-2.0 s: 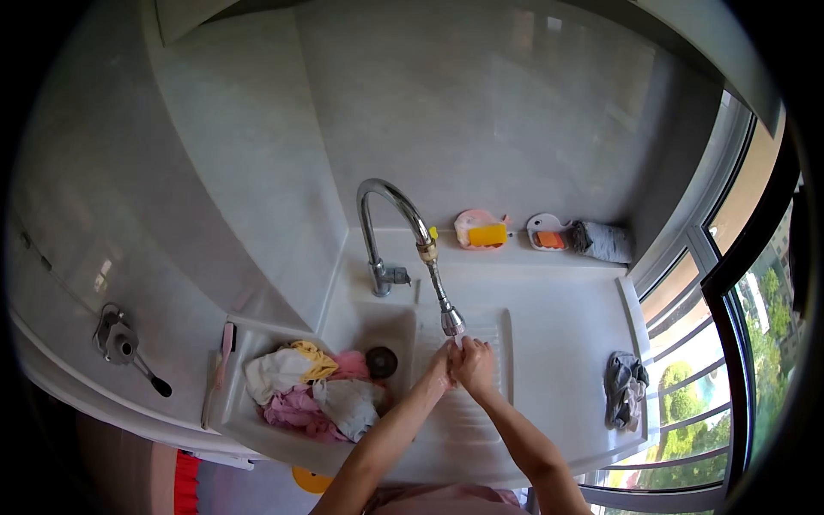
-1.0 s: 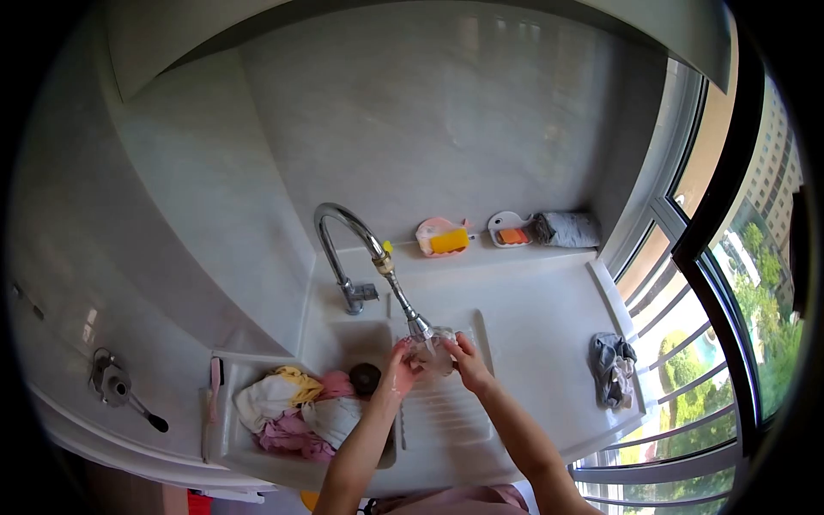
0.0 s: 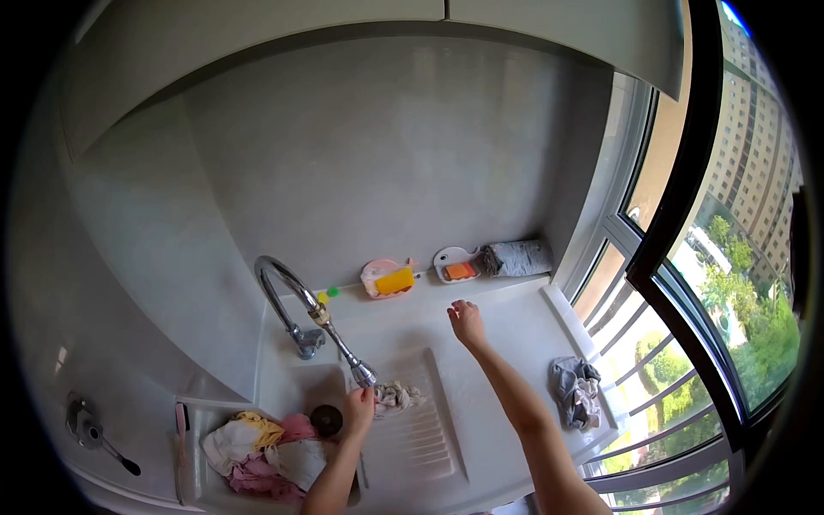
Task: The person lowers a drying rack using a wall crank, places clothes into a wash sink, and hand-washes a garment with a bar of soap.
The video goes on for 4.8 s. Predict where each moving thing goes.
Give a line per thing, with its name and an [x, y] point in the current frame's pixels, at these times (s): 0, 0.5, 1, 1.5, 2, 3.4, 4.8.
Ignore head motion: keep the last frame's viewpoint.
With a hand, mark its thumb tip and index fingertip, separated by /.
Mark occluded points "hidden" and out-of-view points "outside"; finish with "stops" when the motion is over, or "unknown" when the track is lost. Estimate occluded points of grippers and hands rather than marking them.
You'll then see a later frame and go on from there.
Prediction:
small white garment: [397, 397] [408, 395] [407, 395] [406, 394] [398, 398] [407, 433] [399, 424]
orange-red soap bar: [460, 270] [457, 269] [454, 268] [445, 271] [457, 387] [451, 425] hidden
left hand: [369, 382]/[371, 393] [406, 386]/[389, 393] [407, 388]/[391, 391] [402, 390]/[389, 393] [385, 399]/[389, 394] [402, 424]/[404, 412] [388, 411]/[409, 403]
right hand: [447, 308]/[453, 305] [448, 265]/[456, 267] [450, 259]/[456, 265] [449, 266]/[451, 264] [460, 376]/[451, 367] [424, 417]/[419, 415] [408, 437]/[412, 434]

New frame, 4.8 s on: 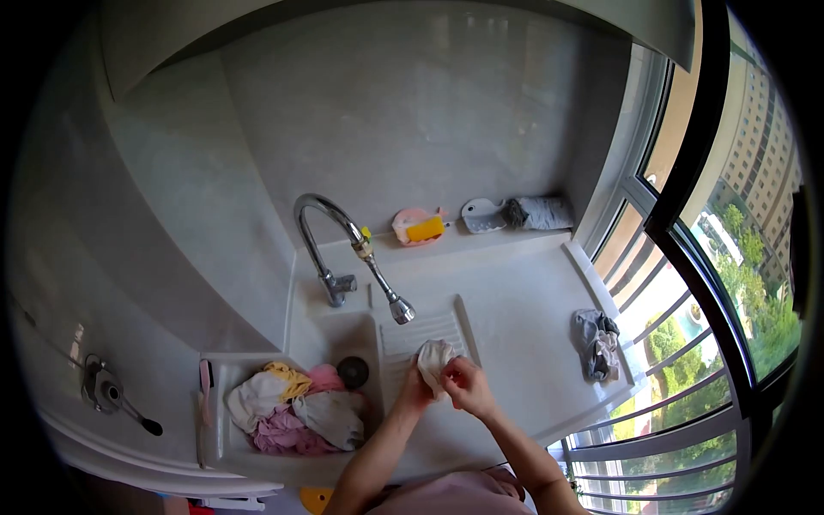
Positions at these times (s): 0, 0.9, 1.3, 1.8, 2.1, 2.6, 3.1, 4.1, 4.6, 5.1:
small white garment: [434, 363] [445, 367] [446, 366] [444, 361] [443, 365] [436, 378] [435, 344] [450, 348] [452, 349] [456, 345]
left hand: [420, 352]/[441, 344] [408, 371]/[416, 352] [390, 355]/[429, 347] [377, 364]/[414, 350] [387, 355]/[426, 352] [390, 354]/[438, 349] [427, 357]/[427, 332] [404, 354]/[430, 343] [411, 358]/[429, 348] [412, 355]/[438, 345]
right hand: [444, 374]/[448, 371] [410, 398]/[404, 376] [413, 378]/[415, 355] [402, 397]/[401, 377] [403, 400]/[403, 376] [445, 339]/[452, 328] [454, 366]/[460, 353] [418, 373]/[424, 343] [409, 392]/[402, 368] [422, 367]/[423, 346]

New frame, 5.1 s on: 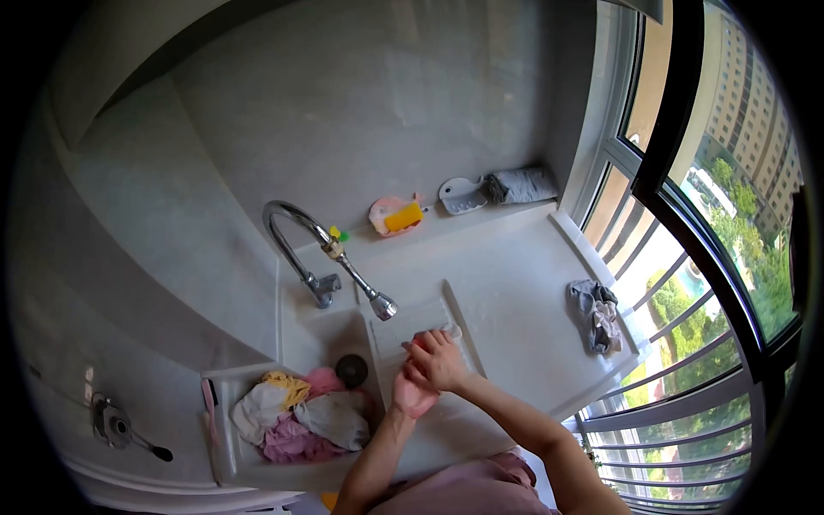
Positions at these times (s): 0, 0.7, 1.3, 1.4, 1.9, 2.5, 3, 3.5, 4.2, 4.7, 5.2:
small white garment: [445, 335] [436, 360] [432, 378] [430, 389] [435, 391] [436, 381] [439, 377] [412, 347] [420, 349] [419, 377] [429, 355]
orange-red soap bar: hidden [465, 354] [458, 331] hidden hidden hidden hidden [435, 357] hidden hidden hidden
left hand: [401, 351]/[428, 337] [423, 358]/[426, 356] [400, 348]/[421, 341] [387, 351]/[417, 346] [378, 355]/[421, 349] [379, 355]/[422, 350] [377, 350]/[418, 346] [396, 338]/[421, 333] [398, 355]/[413, 336] [417, 356]/[432, 342] [389, 375]/[385, 361]
right hand: [411, 362]/[410, 341] [442, 355]/[445, 356] [438, 331]/[445, 322] [413, 372]/[410, 350] [415, 358]/[411, 339] [418, 371]/[410, 347] [426, 329]/[430, 318] [413, 364]/[412, 349] [393, 406]/[379, 382] [420, 352]/[420, 335] [398, 402]/[389, 383]

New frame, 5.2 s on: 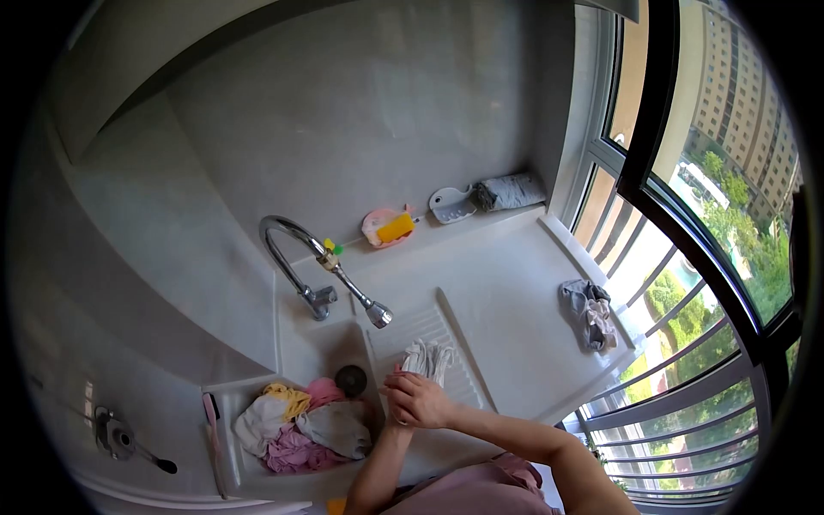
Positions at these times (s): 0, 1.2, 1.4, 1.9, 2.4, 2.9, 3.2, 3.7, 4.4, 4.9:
small white garment: [426, 360] [412, 357] [409, 356] [409, 360] [409, 364] [412, 364] [431, 354] [405, 379] [425, 378] [424, 374]
left hand: [388, 382]/[383, 368] [391, 354]/[413, 337] [382, 357]/[406, 337] [387, 357]/[409, 341] [390, 353]/[405, 344] [374, 357]/[399, 340] [392, 362]/[405, 348] [405, 361]/[419, 348] [411, 364]/[432, 351] [383, 353]/[418, 348]
right hand: [397, 407]/[388, 389] [397, 357]/[398, 337] [387, 390]/[373, 369] [392, 372]/[388, 351] [416, 345]/[422, 331] [430, 337]/[421, 341] [398, 388]/[391, 366] [407, 361]/[406, 343] [434, 345]/[438, 332] [459, 354]/[464, 335]

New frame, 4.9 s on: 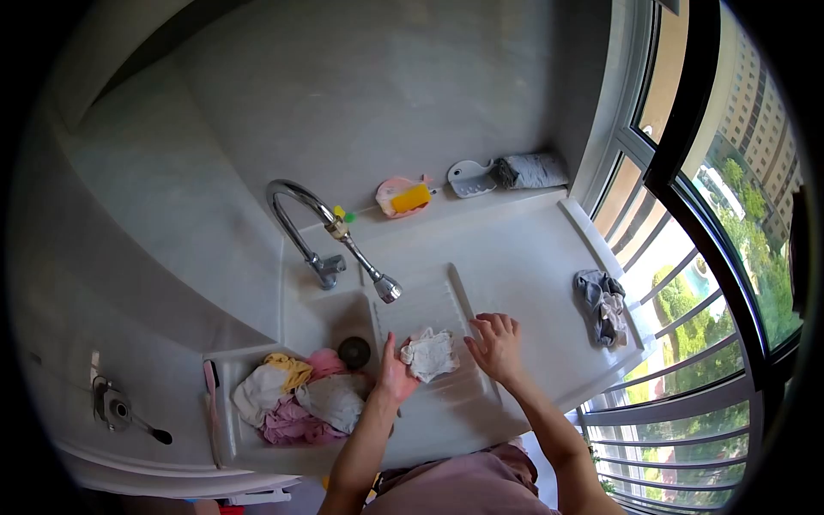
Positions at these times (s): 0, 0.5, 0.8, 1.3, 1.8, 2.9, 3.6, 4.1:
small white garment: [430, 354] [421, 368] [433, 366] [427, 381] [428, 361] [428, 374] [427, 359] [430, 364]
left hand: [390, 329]/[426, 327] [401, 346]/[397, 321] [415, 356]/[420, 353] [402, 328]/[419, 332] [388, 326]/[400, 330] [408, 332]/[416, 347] [399, 332]/[412, 334] [401, 336]/[414, 347]
right hand: [468, 337]/[475, 317] [426, 352]/[425, 343] [434, 336]/[437, 334] [397, 328]/[413, 329] [380, 350]/[387, 337] [412, 330]/[419, 331] [432, 311]/[437, 327] [388, 367]/[403, 372]

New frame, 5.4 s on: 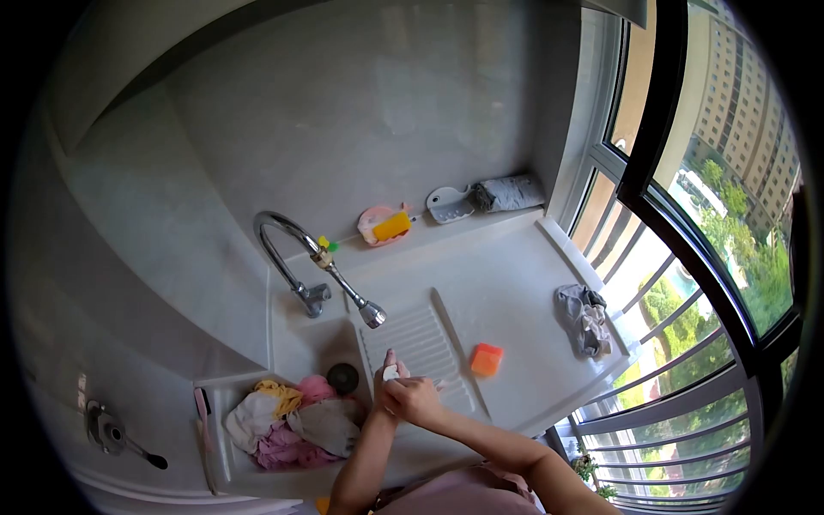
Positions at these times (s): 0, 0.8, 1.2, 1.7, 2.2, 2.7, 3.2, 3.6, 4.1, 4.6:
small white garment: [402, 375] [417, 392] [403, 373] [416, 377] [395, 407] [389, 386] [395, 391] [407, 399] [424, 399] [425, 392]
left hand: [387, 349]/[400, 363] [394, 356]/[406, 356] [390, 355]/[403, 365] [383, 358]/[400, 362] [384, 368]/[400, 372] [385, 372]/[400, 381] [375, 356]/[396, 362] [376, 353]/[393, 351] [392, 355]/[407, 355] [394, 361]/[410, 358]
right hand: [385, 389]/[396, 388] [407, 349]/[415, 353] [384, 369]/[400, 372] [382, 374]/[395, 380] [384, 370]/[396, 376] [374, 388]/[385, 393] [382, 351]/[392, 356] [379, 344]/[400, 352] [401, 384]/[412, 386] [398, 355]/[408, 359]

